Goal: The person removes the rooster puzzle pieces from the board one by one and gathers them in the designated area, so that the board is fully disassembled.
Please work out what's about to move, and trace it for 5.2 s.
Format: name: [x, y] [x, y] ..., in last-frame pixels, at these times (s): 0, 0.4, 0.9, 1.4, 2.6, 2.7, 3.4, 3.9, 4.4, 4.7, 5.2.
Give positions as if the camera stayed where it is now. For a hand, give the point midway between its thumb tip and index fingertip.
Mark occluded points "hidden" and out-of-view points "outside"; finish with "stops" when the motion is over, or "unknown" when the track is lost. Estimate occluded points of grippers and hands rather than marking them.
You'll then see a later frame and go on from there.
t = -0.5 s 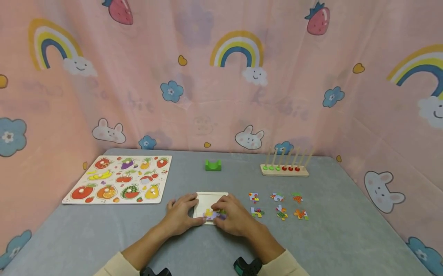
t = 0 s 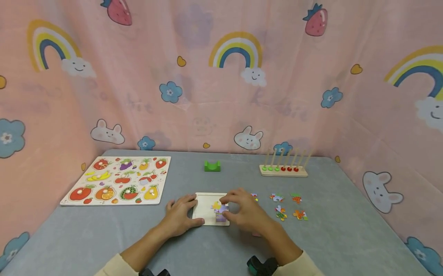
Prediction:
yellow and purple puzzle piece: [220, 207] [230, 207] [252, 207] [271, 214] [285, 230] stops
right hand: [227, 207] [237, 207] [260, 207] [276, 213] [290, 230] [290, 231] [279, 207] [249, 191] [229, 194] [225, 199] [224, 210]

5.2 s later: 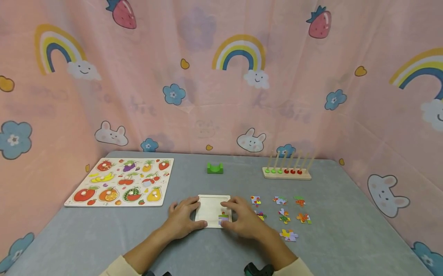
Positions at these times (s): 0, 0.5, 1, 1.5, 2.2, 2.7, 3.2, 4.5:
green and purple puzzle piece: [224, 219] [223, 219] [224, 219] [223, 219] [234, 208] [254, 212] [279, 215] [310, 236]
right hand: [227, 212] [226, 217] [228, 217] [229, 216] [240, 207] [261, 210] [284, 214] [314, 234]

